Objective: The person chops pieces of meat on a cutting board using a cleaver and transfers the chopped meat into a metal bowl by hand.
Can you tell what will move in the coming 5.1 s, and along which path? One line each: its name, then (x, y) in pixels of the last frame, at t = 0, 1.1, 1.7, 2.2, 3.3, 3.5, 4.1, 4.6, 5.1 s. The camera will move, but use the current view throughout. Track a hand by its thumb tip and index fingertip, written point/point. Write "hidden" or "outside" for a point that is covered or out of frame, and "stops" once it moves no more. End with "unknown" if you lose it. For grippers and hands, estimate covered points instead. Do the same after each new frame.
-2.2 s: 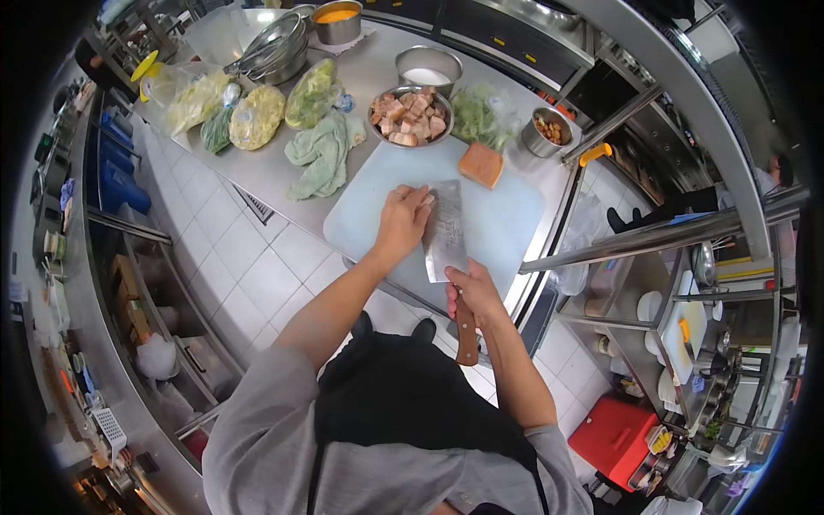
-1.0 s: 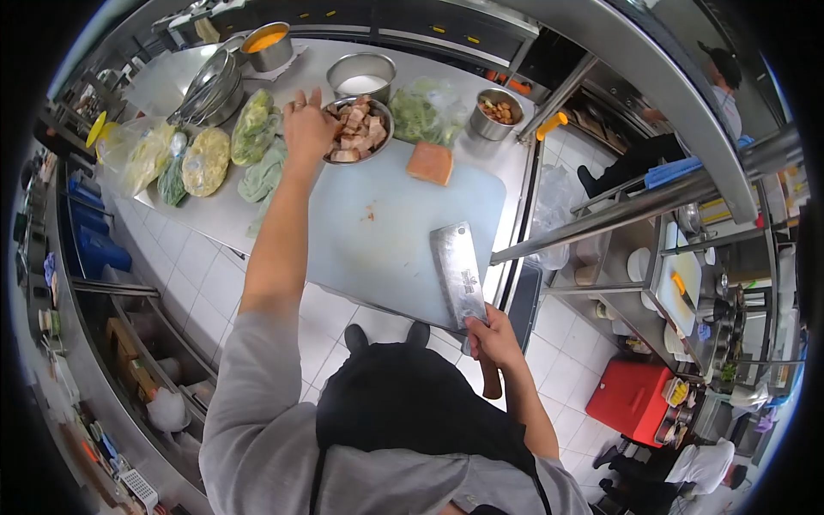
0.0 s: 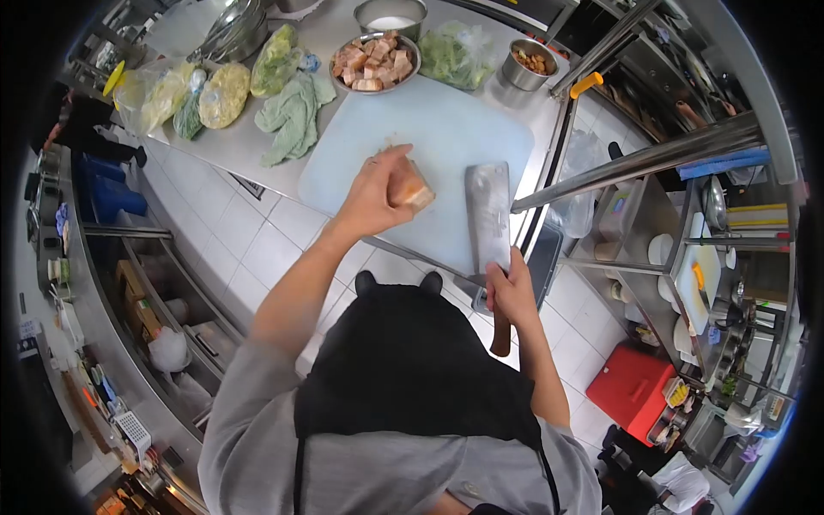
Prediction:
cleaver with wooden handle: (489, 225) (402, 169) (397, 157) (391, 158) (420, 189) (401, 161) (403, 187) (402, 182) (400, 171)
block of pork belly: (408, 187) (395, 192) (383, 180) (394, 189) stops
left hand: (407, 205)/(409, 146) (399, 207)/(390, 168) (389, 186)/(378, 153) (398, 212)/(382, 173) (402, 221)/(385, 183) (403, 219)/(387, 178) (398, 214)/(381, 177) (397, 210)/(386, 172) (396, 208)/(382, 168)
right hand: (491, 265)/(493, 262) (434, 221)/(444, 215) (424, 203)/(437, 198) (418, 207)/(429, 203) (445, 239)/(456, 229) (429, 213)/(438, 202) (441, 235)/(452, 230) (446, 237)/(447, 227) (424, 218)/(436, 213)

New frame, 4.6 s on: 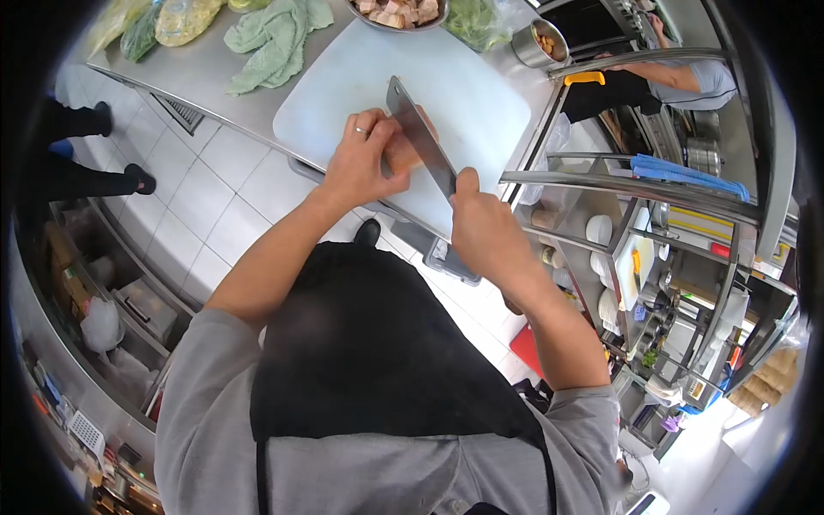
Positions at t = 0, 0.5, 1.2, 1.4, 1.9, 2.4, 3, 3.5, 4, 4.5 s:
cleaver with wooden handle: (424, 140) (407, 123) (416, 128) (421, 139) (414, 146) (401, 129) (388, 111) (475, 131) (409, 135) (434, 131)
block of pork belly: (403, 148) (403, 147) (399, 151) (397, 148) (397, 148) (394, 144) (393, 144) (405, 150) (318, 124) (392, 132)
left hand: (400, 167)/(398, 123) (399, 164)/(394, 118) (399, 172)/(386, 127) (392, 172)/(383, 129) (391, 168)/(383, 126) (393, 164)/(383, 124) (396, 168)/(385, 129) (391, 169)/(398, 127) (323, 118)/(315, 116) (381, 151)/(373, 113)
right hand: (466, 209)/(468, 198) (430, 180)/(442, 176) (443, 184)/(453, 172) (452, 201)/(462, 190) (455, 210)/(463, 202) (435, 188)/(445, 183) (414, 166)/(424, 146) (482, 185)/(493, 183) (434, 191)/(444, 185) (447, 190)/(455, 178)

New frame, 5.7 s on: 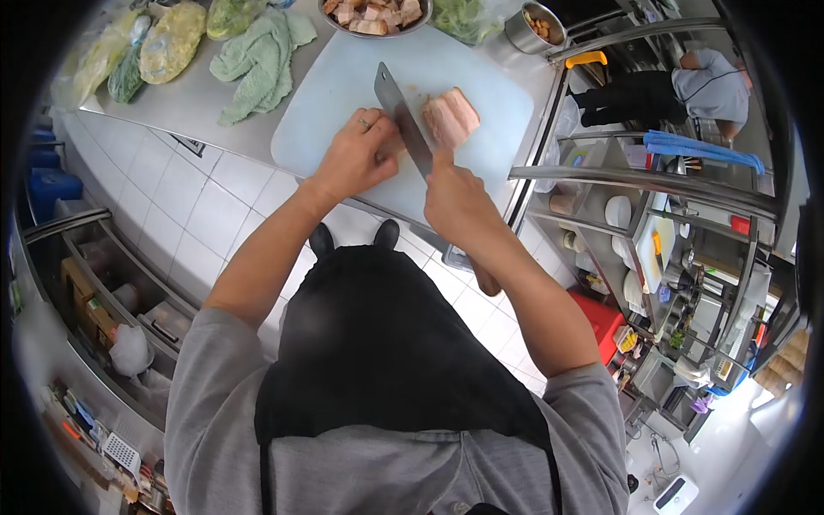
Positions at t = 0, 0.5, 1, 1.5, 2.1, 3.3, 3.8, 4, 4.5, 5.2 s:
cleaver with wooden handle: (406, 122) (416, 116) (390, 121) (385, 103) (378, 121) (349, 112) (433, 95) (508, 131) (535, 186) (420, 141)
block of pork belly: (390, 142) (386, 145) (380, 146) (373, 149) (369, 151) (356, 155) (386, 118) (386, 122) (385, 132) (383, 147)
pile of chopped pork cubes: hidden hidden (411, 121) (411, 121) (411, 121) (411, 121) (411, 121) (431, 114) (422, 115) (422, 115)
left hand: (387, 156)/(394, 131) (380, 164)/(381, 135) (379, 158)/(382, 134) (376, 164)/(373, 136) (370, 160)/(373, 138) (361, 158)/(357, 141) (379, 130)/(379, 107) (416, 120)/(433, 81) (459, 139)/(472, 115) (379, 165)/(365, 120)
right hand: (440, 190)/(443, 171) (438, 177)/(448, 162) (426, 184)/(431, 169) (417, 155)/(426, 136) (409, 177)/(418, 157) (387, 177)/(395, 157) (444, 158)/(459, 146) (504, 188)/(512, 184) (523, 229)/(523, 226) (448, 192)/(455, 182)

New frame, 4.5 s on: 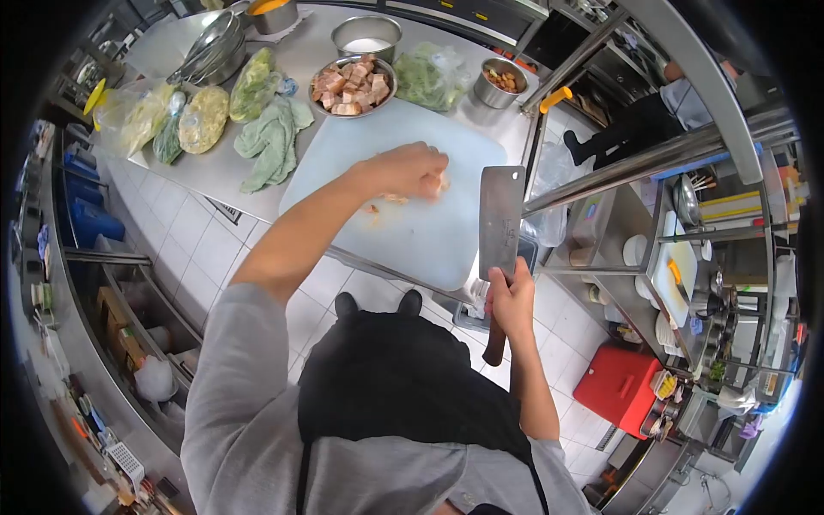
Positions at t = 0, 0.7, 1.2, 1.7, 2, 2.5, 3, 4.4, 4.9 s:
cleaver with wooden handle: (501, 227) (388, 199) (370, 198) (354, 191) (357, 179) (345, 189) (343, 180) (325, 189) (323, 192)
block of pork belly: (362, 196) (362, 208) (353, 213) (346, 215) (344, 215) (341, 220) (340, 219) (335, 224) (333, 216)
left hand: (426, 195)/(435, 172) (360, 223)/(345, 187) (351, 231)/(343, 205) (348, 229)/(340, 204) (348, 231)/(339, 202) (342, 232)/(334, 210) (343, 234)/(335, 211) (336, 239)/(329, 213) (333, 229)/(326, 205)
right hand: (494, 269)/(496, 267) (415, 241)/(423, 232) (399, 247)/(408, 241) (388, 233)/(391, 224) (378, 217)/(388, 206) (374, 237)/(386, 220) (369, 222)/(378, 212) (358, 240)/(365, 229) (364, 232)/(371, 219)

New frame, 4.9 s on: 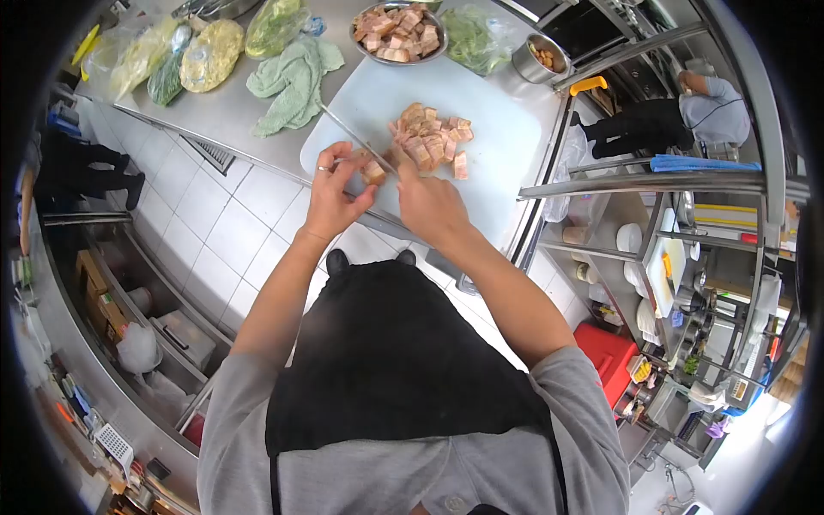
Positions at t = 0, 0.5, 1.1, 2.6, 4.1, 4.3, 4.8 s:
cleaver with wooden handle: (360, 142) (509, 109) (490, 113) stops
pile of chopped pork cubes: (430, 136) (430, 136) (426, 138) (420, 14) (399, 35) stops
left hand: (369, 184)/(366, 156) (389, 191)/(389, 127) (402, 164)/(429, 112) (400, 32)/outside (358, 11)/(358, 8) (347, 19)/(347, 16) (351, 17)/(355, 14)
right hand: (405, 190)/(413, 177) (507, 167)/(517, 157) (427, 170)/(443, 110) (410, 22)/outside (403, 106)/(419, 92) (391, 123)/(399, 114) (403, 22)/(411, 8)

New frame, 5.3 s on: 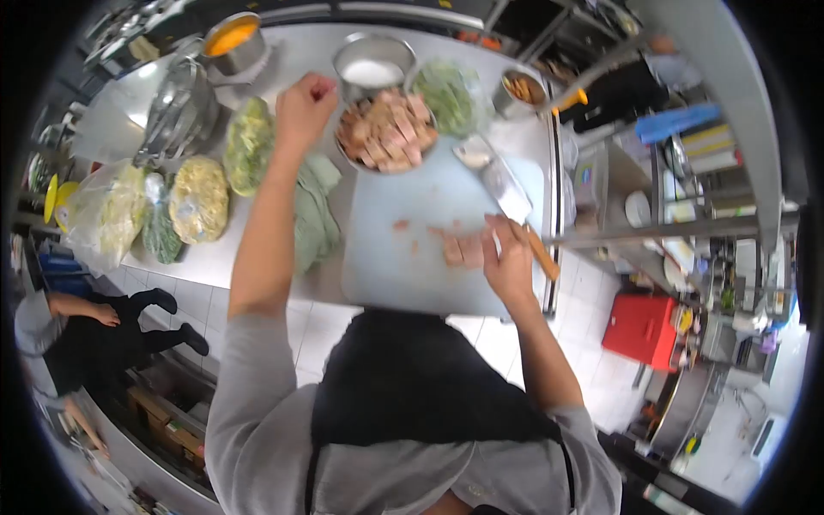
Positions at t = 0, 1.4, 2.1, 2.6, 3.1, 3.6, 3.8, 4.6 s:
cleaver with wooden handle: (496, 182) (496, 182) (496, 182) (487, 171) (515, 211) (492, 276) (467, 280) (491, 201)
left hand: (327, 89)/(325, 83) (369, 166)/(369, 160) (360, 96)/(368, 85) (318, 100)/(323, 77) (439, 222)/(455, 200) (442, 251)/(450, 230) (446, 260)/(455, 241) (374, 103)/(376, 91)
right hand: (488, 237)/(490, 217) (400, 153)/(398, 121) (363, 136)/(369, 94) (492, 169)/(485, 147) (524, 250)/(530, 246) (500, 312)/(497, 321) (479, 315)/(477, 323) (503, 250)/(505, 236)

